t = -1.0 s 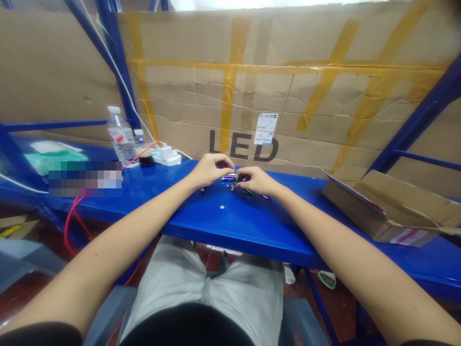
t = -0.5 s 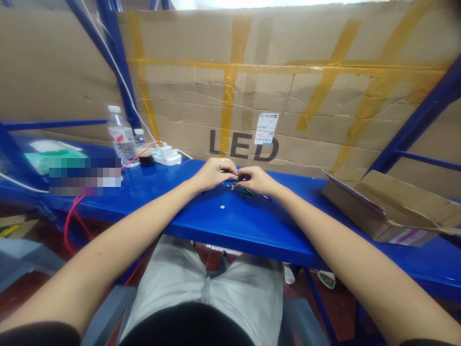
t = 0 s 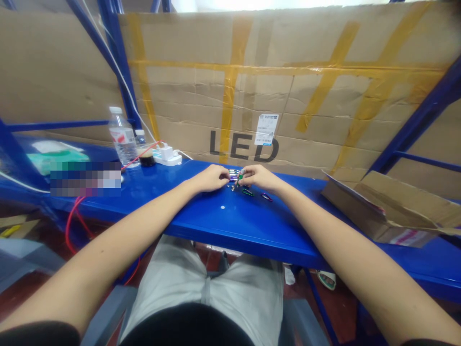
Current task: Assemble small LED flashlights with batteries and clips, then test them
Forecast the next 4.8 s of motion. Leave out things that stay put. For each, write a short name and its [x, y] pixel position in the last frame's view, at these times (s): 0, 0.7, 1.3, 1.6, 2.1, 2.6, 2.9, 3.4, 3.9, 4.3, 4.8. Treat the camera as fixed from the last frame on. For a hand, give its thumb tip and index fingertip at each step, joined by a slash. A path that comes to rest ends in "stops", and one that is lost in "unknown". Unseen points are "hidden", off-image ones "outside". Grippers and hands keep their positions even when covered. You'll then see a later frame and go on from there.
small green LED flashlight: [240, 179] [240, 182] [239, 183] [239, 181] [238, 181] [238, 176] [236, 173] [234, 176] [238, 170] [238, 171] [242, 168]
left hand: [227, 178]/[230, 179] [222, 187]/[226, 189] [228, 190]/[230, 191] [233, 182]/[233, 183] [239, 182]/[243, 180] [239, 178]/[238, 175] [237, 170]/[234, 166] [237, 170]/[235, 166] [239, 173]/[240, 171] [238, 175]/[237, 175] [243, 168]/[242, 171]
right hand: [239, 184]/[239, 180] [240, 192]/[238, 188] [239, 191]/[242, 187] [240, 192]/[239, 187] [239, 191]/[234, 187] [236, 186]/[237, 183] [239, 178]/[239, 173] [253, 186]/[250, 187] [242, 167]/[242, 168] [244, 170]/[243, 171] [248, 168]/[247, 173]

